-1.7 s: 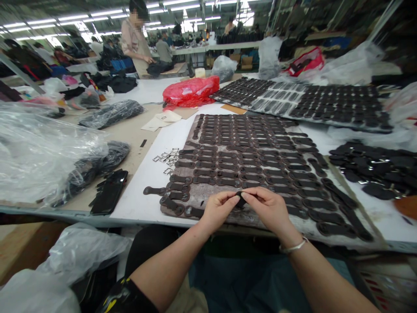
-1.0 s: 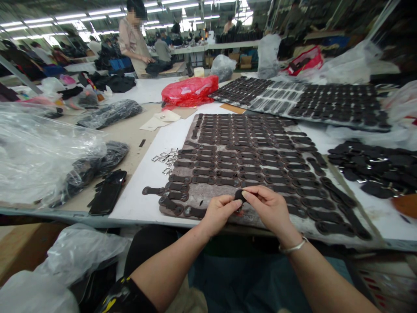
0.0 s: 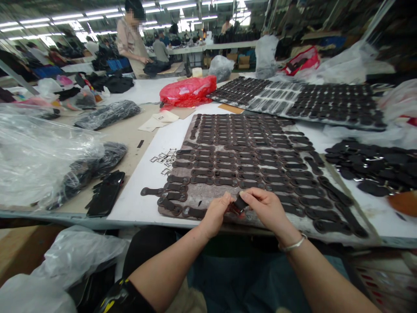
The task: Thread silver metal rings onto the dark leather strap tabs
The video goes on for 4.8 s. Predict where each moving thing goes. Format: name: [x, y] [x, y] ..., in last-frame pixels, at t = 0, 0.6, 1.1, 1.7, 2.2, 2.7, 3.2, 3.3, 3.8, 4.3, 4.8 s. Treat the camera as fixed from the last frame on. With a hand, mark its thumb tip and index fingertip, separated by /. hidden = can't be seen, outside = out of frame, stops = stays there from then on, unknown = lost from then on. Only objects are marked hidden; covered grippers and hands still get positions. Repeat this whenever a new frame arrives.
dark leather tab with silver ring: [240, 203] [237, 201] [239, 195] [238, 195] [238, 196] [237, 196] [237, 195] [237, 197] [243, 198] [242, 200] hidden
left hand: [232, 195]/[244, 211] [242, 205]/[235, 217] [237, 197]/[239, 208] [236, 200]/[237, 195] [233, 197]/[236, 199] [233, 197]/[234, 200] [233, 197]/[234, 202] [234, 199]/[235, 203] [239, 201]/[240, 202] [240, 204]/[239, 210] [237, 200]/[238, 198]
right hand: [242, 194]/[241, 203] [238, 199]/[241, 208] [238, 196]/[237, 202] [236, 198]/[238, 206] [236, 201]/[244, 212] [236, 200]/[245, 209] [238, 198]/[241, 203] [239, 196]/[239, 197] [242, 194]/[242, 198] [242, 201]/[248, 209] [312, 171]/[302, 168]

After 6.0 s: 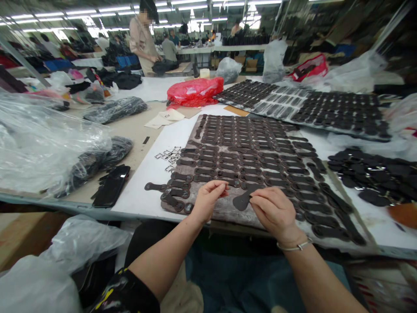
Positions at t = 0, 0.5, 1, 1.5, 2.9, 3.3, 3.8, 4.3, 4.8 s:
dark leather strap tab: [248, 197] [240, 206] [237, 211] [233, 200] [241, 195] [237, 197] [233, 200] stops
rectangular silver metal ring: hidden hidden hidden hidden [168, 159] [220, 188] [225, 195] [230, 197] [233, 203]
left hand: [225, 185]/[227, 184] [236, 202]/[243, 196] [240, 209]/[243, 202] [238, 203]/[238, 195] [169, 161]/[170, 159] [221, 187]/[222, 182] [227, 196]/[228, 191] [229, 202]/[233, 193] [231, 207]/[233, 194]
right hand: [254, 201]/[249, 203] [240, 203]/[236, 208] [235, 207]/[228, 208] [233, 206]/[230, 203] [239, 197]/[236, 193] [237, 198]/[232, 197] [232, 202]/[228, 196] [237, 202]/[231, 200] [238, 204]/[239, 178]

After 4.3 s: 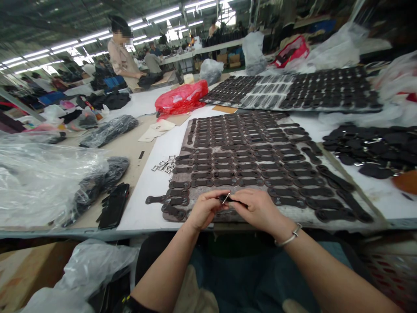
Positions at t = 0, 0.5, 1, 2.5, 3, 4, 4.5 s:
rectangular silver metal ring: [226, 198] [230, 203] [226, 200] [233, 202] [231, 203] [232, 205] [232, 206]
right hand: [233, 202]/[228, 201] [236, 203]/[231, 178] [231, 204]/[235, 172] [238, 198]/[236, 176] [234, 195]/[229, 188] [234, 192]/[232, 190] [233, 193]/[231, 192]

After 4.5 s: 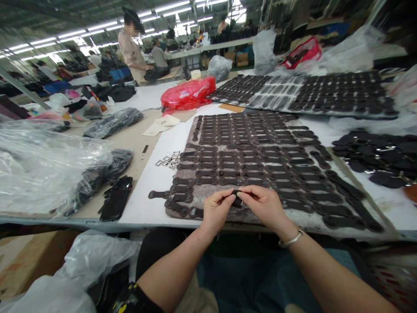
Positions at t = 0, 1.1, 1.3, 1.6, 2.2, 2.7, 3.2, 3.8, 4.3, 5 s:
left hand: [236, 196]/[235, 190] [239, 202]/[237, 210] [239, 202]/[237, 212] [243, 206]/[240, 215] [243, 207]/[242, 217] [244, 210]/[243, 218] [238, 198]/[241, 208] [238, 198]/[241, 209] [243, 204]/[241, 215] [244, 208]/[238, 219]
right hand: [240, 193]/[237, 192] [240, 195]/[238, 192] [239, 197]/[237, 191] [240, 198]/[241, 205] [240, 195]/[242, 204] [238, 199]/[244, 208] [241, 197]/[240, 204] [241, 198]/[250, 209] [242, 196]/[244, 205] [243, 198]/[251, 211]

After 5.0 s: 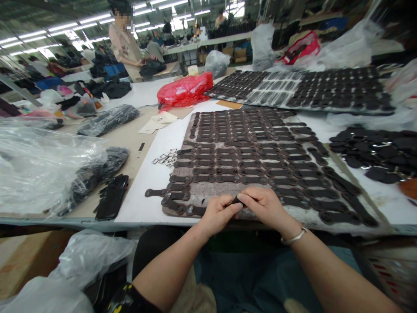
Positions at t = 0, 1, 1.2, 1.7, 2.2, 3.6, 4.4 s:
dark leather strap tab: [236, 200] [239, 198] [240, 198] [246, 193] hidden hidden hidden
left hand: [241, 206]/[235, 217] [241, 201]/[239, 214] [239, 200]/[239, 212] [232, 191]/[236, 198] [237, 195]/[237, 202] [171, 164]/[168, 162] [156, 160]/[157, 155]
right hand: [240, 195]/[248, 208] [242, 193]/[250, 205] [242, 194]/[243, 203] [250, 187]/[253, 199] [346, 151]/[332, 149] [245, 181]/[241, 178] [230, 180]/[230, 180]

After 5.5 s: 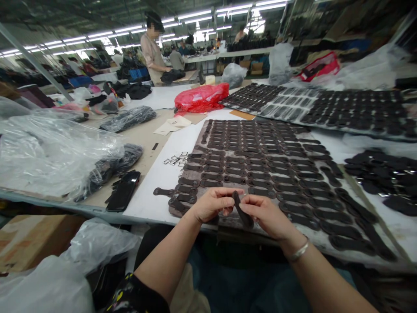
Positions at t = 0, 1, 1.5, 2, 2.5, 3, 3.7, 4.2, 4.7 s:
dark leather strap tab: [242, 210] [247, 209] [249, 211] [242, 197] [256, 197] [251, 199] [242, 204] [244, 203] [240, 203]
left hand: [236, 202]/[243, 193] [239, 199]/[241, 201] [242, 201]/[239, 204] [241, 196]/[241, 197] [233, 192]/[235, 187] [228, 188]/[232, 183] [233, 189]/[237, 179] [240, 206]/[239, 180] [241, 205]/[228, 172]
right hand: [240, 206]/[241, 210] [241, 202]/[245, 210] [240, 206]/[240, 211] [236, 205]/[233, 206] [247, 197]/[244, 195] [247, 199]/[244, 198] [237, 206]/[238, 211] [241, 205]/[237, 203] [240, 205]/[235, 202]

